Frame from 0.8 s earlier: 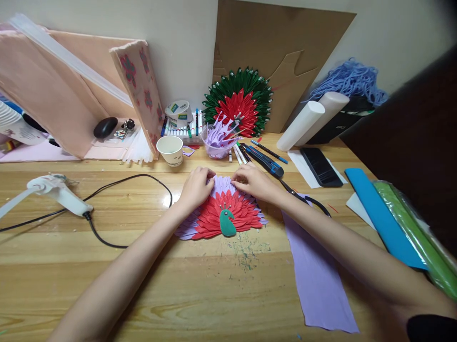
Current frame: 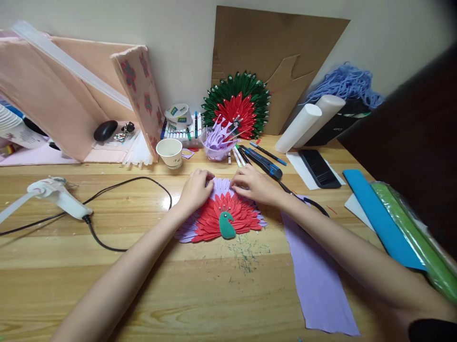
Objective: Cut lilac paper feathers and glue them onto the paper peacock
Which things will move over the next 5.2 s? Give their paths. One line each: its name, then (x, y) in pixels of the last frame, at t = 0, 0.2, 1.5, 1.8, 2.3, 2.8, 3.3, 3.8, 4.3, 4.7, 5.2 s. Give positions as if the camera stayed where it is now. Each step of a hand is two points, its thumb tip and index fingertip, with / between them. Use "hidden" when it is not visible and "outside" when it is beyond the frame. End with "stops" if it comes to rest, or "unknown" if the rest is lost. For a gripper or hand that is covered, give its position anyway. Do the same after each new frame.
short lilac crepe paper strip: hidden (255, 191) (255, 191) (255, 191) (255, 187) (261, 191) (279, 186) (278, 189) (282, 191) (287, 185) (280, 180)
left hand: (213, 181)/(214, 178) (217, 197)/(214, 175) (164, 210)/(163, 195) (160, 208)/(161, 196) (173, 224)/(183, 220) (250, 224)/(255, 207) (300, 184)/(284, 178) (295, 193)/(283, 183) (286, 182)/(277, 181) (297, 186)/(289, 189) (294, 181)/(282, 183)
right hand: (235, 186)/(232, 187) (248, 177)/(242, 178) (261, 184)/(254, 185) (271, 196)/(263, 194) (271, 191)/(261, 191) (271, 195)/(268, 195) (306, 187)/(293, 184) (293, 193)/(291, 191) (293, 193)/(290, 187) (295, 192)/(288, 187) (296, 189)/(293, 191)

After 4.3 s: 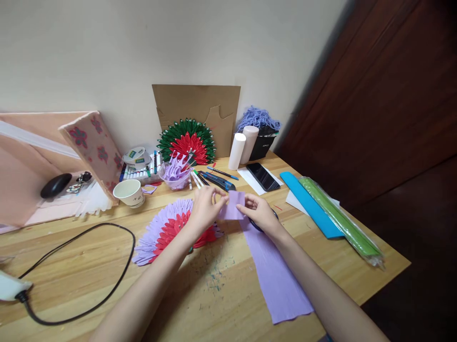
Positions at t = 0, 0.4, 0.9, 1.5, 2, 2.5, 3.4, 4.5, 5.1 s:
black-handled scissors: (273, 215) (273, 215) (273, 215) (251, 208) (257, 197) (229, 226) (232, 223) stops
short lilac crepe paper strip: (231, 205) (233, 199) (228, 196) (203, 179) (198, 179) (202, 180) (211, 185) (216, 189) (222, 190)
left hand: (229, 198)/(223, 198) (237, 198)/(236, 202) (233, 195)/(230, 199) (209, 179)/(208, 182) (204, 177)/(204, 177) (205, 177)/(203, 191) (216, 183)/(210, 199) (224, 191)/(219, 198) (227, 200)/(218, 208)
right hand: (236, 205)/(236, 200) (236, 204)/(234, 201) (237, 201)/(238, 203) (261, 214)/(259, 209) (260, 203)/(264, 202) (242, 216)/(214, 238) (235, 219)/(223, 232) (235, 221)/(225, 231) (241, 218)/(225, 233)

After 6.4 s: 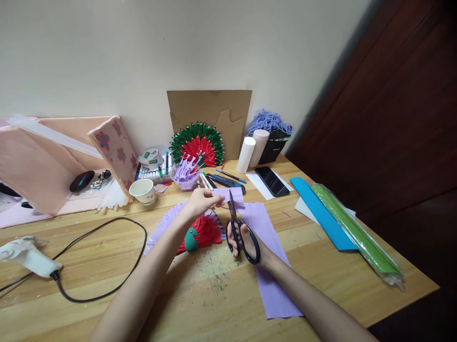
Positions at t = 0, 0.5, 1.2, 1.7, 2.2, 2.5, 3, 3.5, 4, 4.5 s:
black-handled scissors: (237, 228) (234, 229) (234, 230) (235, 229) (236, 229) (238, 228) (257, 214) (267, 211) stops
short lilac crepe paper strip: (228, 197) (224, 200) (225, 202) (222, 207) (237, 198) stops
small lilac paper feather: hidden hidden hidden (219, 196) (222, 198) (222, 196) (224, 195) (240, 204) (243, 209) (245, 212)
left hand: (227, 197)/(222, 205) (224, 200)/(218, 207) (225, 197)/(221, 203) (223, 197)/(220, 202) (227, 203)/(224, 206) (227, 198)/(224, 202) (226, 193)/(223, 199) (241, 207)/(241, 201) (244, 210)/(246, 211) (247, 211)/(245, 219)
right hand: (245, 225)/(229, 236) (241, 229)/(229, 238) (239, 229)/(228, 238) (233, 225)/(229, 234) (235, 226)/(229, 234) (232, 224)/(231, 232) (246, 212)/(250, 220) (251, 207)/(247, 203) (249, 210)/(247, 208) (250, 213)/(248, 214)

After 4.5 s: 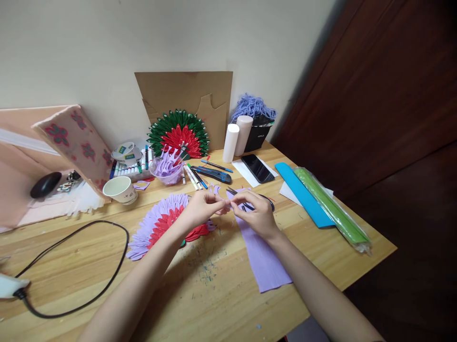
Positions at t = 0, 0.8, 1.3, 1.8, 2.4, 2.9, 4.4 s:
left hand: (231, 202)/(230, 210) (227, 206)/(226, 210) (225, 203)/(230, 198) (229, 204)/(232, 202) (230, 206)/(232, 204) (227, 203)/(227, 207) (224, 203)/(227, 199)

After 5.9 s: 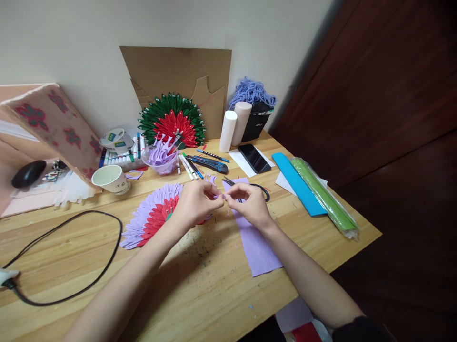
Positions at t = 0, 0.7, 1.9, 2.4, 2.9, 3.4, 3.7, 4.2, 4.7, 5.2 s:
small lilac paper feather: (224, 197) (220, 195) (223, 197) (222, 197) (221, 194) (221, 195) (222, 194) (224, 194) (222, 194) (224, 186)
left hand: (221, 198)/(221, 200) (214, 193)/(220, 197) (218, 200)/(220, 203) (215, 200)/(218, 203) (219, 195)/(219, 200) (220, 195)/(221, 200) (221, 197)/(223, 199) (215, 194)/(215, 197) (218, 196)/(218, 199) (221, 184)/(218, 188)
right hand: (224, 197)/(225, 198) (224, 196)/(223, 197) (228, 199)/(226, 199) (230, 199)/(228, 200) (226, 197)/(225, 195) (227, 197)/(224, 197) (228, 195)/(226, 196) (233, 193)/(233, 193) (227, 197)/(223, 196) (232, 191)/(229, 190)

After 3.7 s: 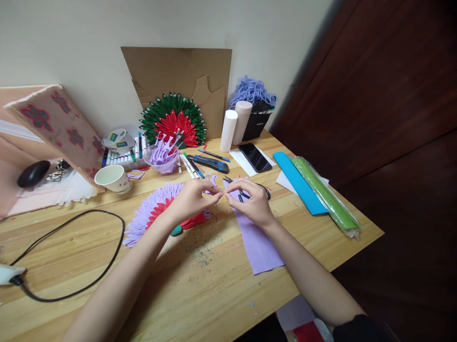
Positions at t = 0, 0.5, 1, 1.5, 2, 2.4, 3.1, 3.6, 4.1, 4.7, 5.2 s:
small lilac paper feather: (223, 193) (225, 193) (223, 193) (225, 185) (223, 186) (223, 190) (223, 189) (222, 189) (220, 188) (206, 199) (99, 253)
left hand: (222, 195)/(224, 198) (216, 193)/(216, 196) (219, 195)/(219, 198) (222, 183)/(219, 187) (222, 186)/(220, 189) (223, 188)/(222, 193) (224, 188)/(222, 194) (224, 187)/(223, 188) (221, 181)/(218, 183) (189, 190)/(199, 213) (91, 251)/(108, 253)
right hand: (229, 194)/(227, 194) (234, 191)/(233, 192) (228, 196)/(224, 195) (233, 190)/(230, 189) (227, 190)/(225, 188) (224, 192)/(226, 192) (224, 191)/(225, 191) (224, 192)/(226, 189) (226, 193)/(225, 191) (219, 207)/(210, 205) (129, 252)/(111, 258)

